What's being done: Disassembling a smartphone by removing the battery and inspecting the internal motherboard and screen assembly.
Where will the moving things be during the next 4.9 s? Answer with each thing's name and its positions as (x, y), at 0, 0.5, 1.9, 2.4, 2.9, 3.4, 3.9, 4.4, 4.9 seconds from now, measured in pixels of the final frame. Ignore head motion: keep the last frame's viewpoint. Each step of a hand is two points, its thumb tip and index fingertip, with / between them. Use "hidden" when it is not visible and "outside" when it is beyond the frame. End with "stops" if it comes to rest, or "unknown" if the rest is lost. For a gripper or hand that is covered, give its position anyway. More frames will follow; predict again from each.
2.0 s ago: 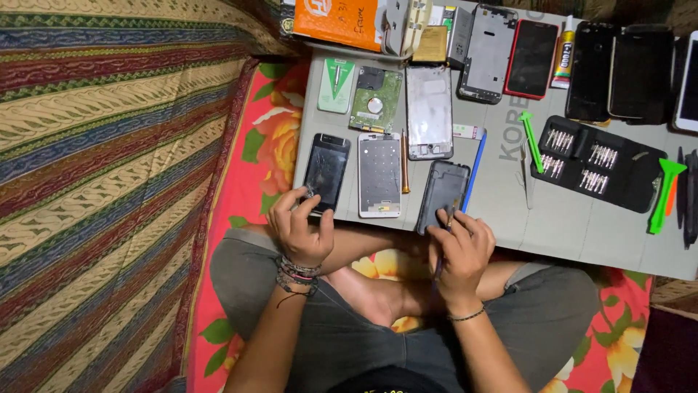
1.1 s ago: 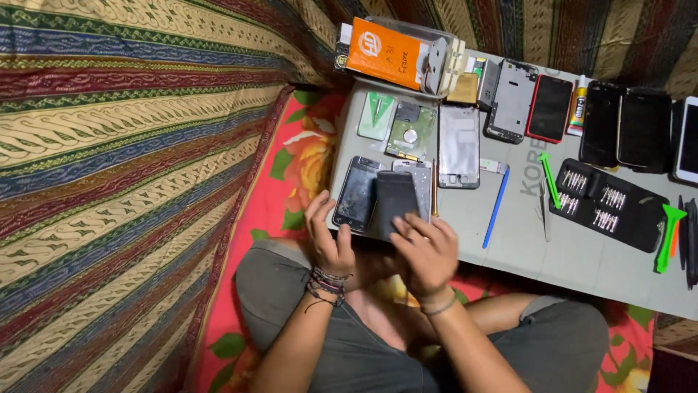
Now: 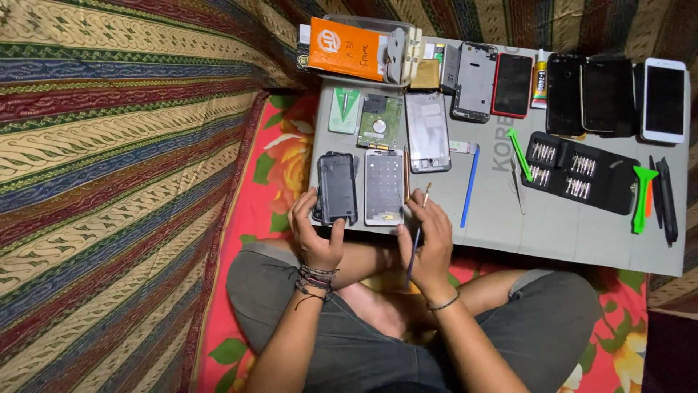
grey phone chassis with circuit board: (474, 82) (474, 82) (499, 31) (475, 26) (479, 71) (503, 64) (500, 75) (482, 77) (484, 80)
thin purple paintbrush: (417, 237) (475, 257) (503, 236) (499, 239) (500, 239) (500, 240) (501, 235) (665, 147) (632, 134)
left hand: (343, 218)/(319, 197) (378, 228)/(371, 217) (473, 27)/(483, 15) (435, 16)/(433, 10) (434, 47)/(440, 43) (483, 76)/(493, 66) (495, 103)/(485, 112) (462, 111)/(461, 115) (460, 119)/(463, 114)
right hand: (398, 225)/(407, 202) (466, 237)/(465, 225) (498, 214)/(496, 203) (496, 217)/(493, 206) (496, 218)/(494, 206) (497, 218)/(495, 206) (501, 210)/(490, 200) (649, 131)/(692, 114) (625, 122)/(681, 100)

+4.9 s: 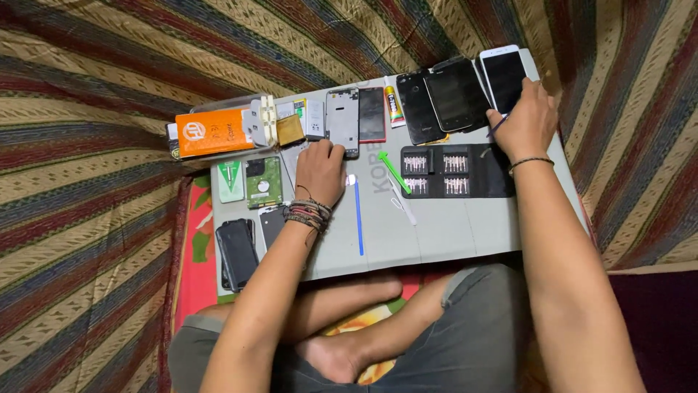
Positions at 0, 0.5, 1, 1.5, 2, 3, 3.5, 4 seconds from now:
white smartphone: (505, 81) (475, 84) (468, 98) stops
black phone with CCTV lettering: hidden (504, 72) (504, 72) (499, 78) (532, 77) (271, 292) (273, 297) (286, 295)
thin purple paintbrush: (502, 122) (487, 109) (501, 115) (510, 112) (551, 110) (353, 329) (355, 342) (364, 339)
left hand: (342, 161)/(339, 157) (346, 160)/(341, 156) (343, 159)/(342, 150) (342, 159)/(340, 151) (346, 165)/(342, 159) (276, 295)/(278, 263) (285, 299)/(276, 263) (306, 304)/(288, 263)
right hand: (490, 114)/(524, 82) (464, 116)/(495, 79) (488, 97)/(512, 79) (504, 109)/(524, 86) (534, 96)/(551, 79) (326, 328)/(318, 297) (328, 326)/(321, 300) (332, 336)/(328, 302)

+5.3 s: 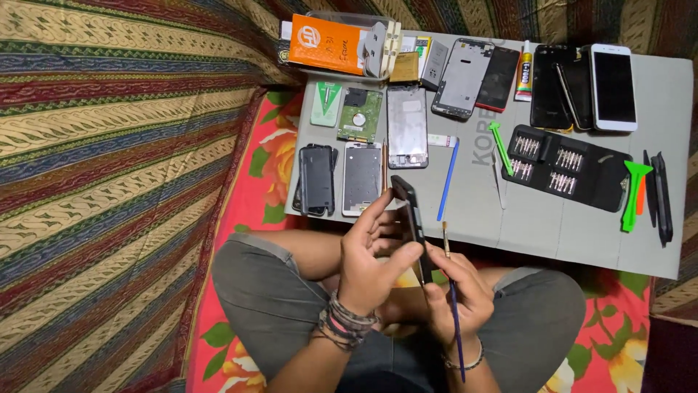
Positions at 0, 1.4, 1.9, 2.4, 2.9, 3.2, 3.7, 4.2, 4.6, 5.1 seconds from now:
black phone with CCTV lettering: (412, 227) (392, 226) (389, 224) (391, 227) (409, 234) (399, 236) (404, 238) (412, 239) (431, 242) (428, 240)
thin purple paintbrush: (454, 300) (456, 288) (439, 290) (442, 286) (452, 311) (433, 283) (446, 286) (469, 274) (520, 276) (511, 276)
left hand: (414, 251)/(392, 195) (367, 221)/(375, 188) (385, 229)/(371, 192) (394, 244)/(375, 199) (421, 255)/(407, 211) (404, 245)/(393, 206) (402, 241)/(393, 205) (399, 226)/(396, 184) (408, 241)/(416, 192) (390, 227)/(416, 198)
right hand: (421, 281)/(431, 255) (433, 265)/(428, 247) (400, 277)/(423, 240) (404, 280)/(420, 235) (433, 259)/(412, 241) (404, 274)/(417, 233) (417, 267)/(429, 232) (433, 246)/(452, 217) (489, 254)/(508, 229) (463, 257)/(476, 235)

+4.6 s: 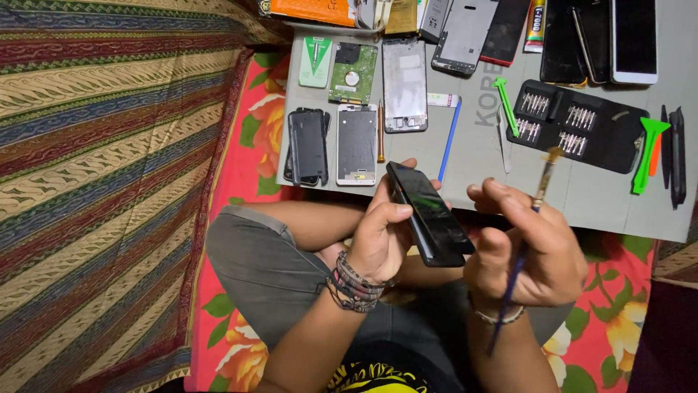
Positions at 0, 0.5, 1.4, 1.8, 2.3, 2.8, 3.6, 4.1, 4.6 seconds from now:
black phone with CCTV lettering: (429, 214) (424, 213) (434, 226) (433, 229) (430, 233) (420, 219) (404, 211) (421, 216) (428, 218)
thin purple paintbrush: hidden (517, 250) (546, 244) (545, 253) (533, 267) (518, 268) (485, 269) (491, 263) (498, 257)
left hand: (403, 213)/(413, 160) (384, 198)/(413, 167) (394, 203)/(435, 177) (395, 211)/(433, 177) (392, 219)/(436, 174) (387, 214)/(402, 160) (405, 225)/(359, 158) (395, 217)/(361, 170) (381, 213)/(380, 189)
right hand: (489, 227)/(512, 200) (461, 231)/(476, 207) (467, 227)/(484, 200) (463, 245)/(485, 211) (466, 275)/(482, 230) (470, 249)/(468, 226) (438, 262)/(446, 237) (472, 258)/(465, 230) (469, 243)/(474, 226)

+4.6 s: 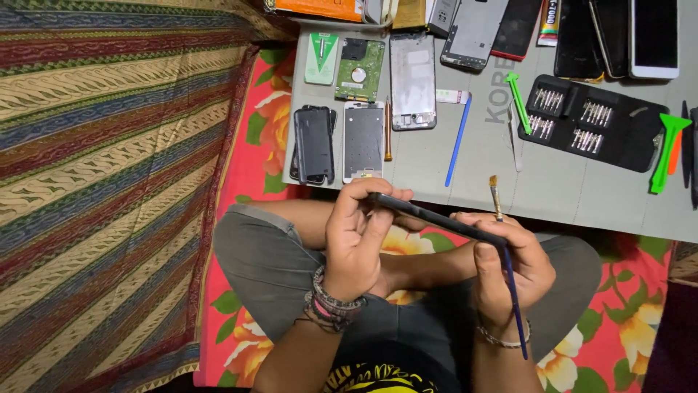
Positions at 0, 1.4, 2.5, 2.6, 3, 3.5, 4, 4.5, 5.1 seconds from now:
black phone with CCTV lettering: (436, 219) (436, 249) (381, 205) (382, 204) (385, 205) (370, 199) (370, 199) (356, 204) (360, 223)
thin purple paintbrush: (509, 267) (441, 252) (476, 141) (441, 172) stops
flat metal pry tool with white label: (452, 96) (452, 96) (452, 96) (452, 96) (452, 96) (449, 91) (454, 91) (544, 84) (436, 281)
left hand: (388, 215)/(387, 190) (447, 261)/(445, 234) (346, 184)/(387, 174) (348, 183)/(389, 173) (353, 182)/(396, 177) (336, 176)/(379, 168) (333, 172)/(382, 166) (348, 192)/(373, 200) (352, 213)/(363, 223)
right hand: (479, 244)/(483, 227) (411, 251)/(417, 240) (487, 170)/(475, 149) (470, 181)/(469, 157) (449, 142)/(454, 115) (460, 101)/(459, 88) (474, 86)/(477, 84) (519, 88)/(530, 92) (418, 257)/(421, 247)

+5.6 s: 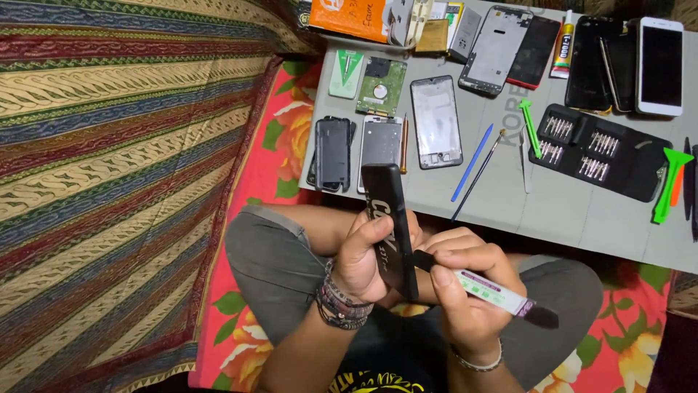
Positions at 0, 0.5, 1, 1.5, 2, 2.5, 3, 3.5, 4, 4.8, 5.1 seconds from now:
black phone with CCTV lettering: (390, 231) (389, 228) (393, 232) (402, 232) (379, 228) (372, 222) (372, 224) (377, 227) (388, 225) (371, 221) (369, 221)
flat metal pry tool with white label: (486, 290) (479, 310) (496, 293) (497, 274) (467, 290) (438, 306) (457, 301) (438, 282) (487, 282) (459, 302) (460, 304)
left hand: (387, 224)/(403, 238) (394, 228)/(404, 218) (400, 236)/(403, 220) (402, 224)/(417, 235) (376, 231)/(399, 186) (370, 224)/(387, 171) (367, 226)/(393, 166) (360, 233)/(407, 168) (373, 200)/(393, 198) (356, 206)/(363, 188) (354, 206)/(362, 187)
right hand: (434, 273)/(445, 262) (434, 268)/(449, 268) (438, 273)/(447, 266) (452, 272)/(456, 262) (425, 281)/(414, 266) (393, 273)/(403, 238) (412, 266)/(417, 239) (384, 282)/(408, 232) (494, 271)/(447, 267) (426, 284)/(432, 262) (428, 288)/(432, 268)

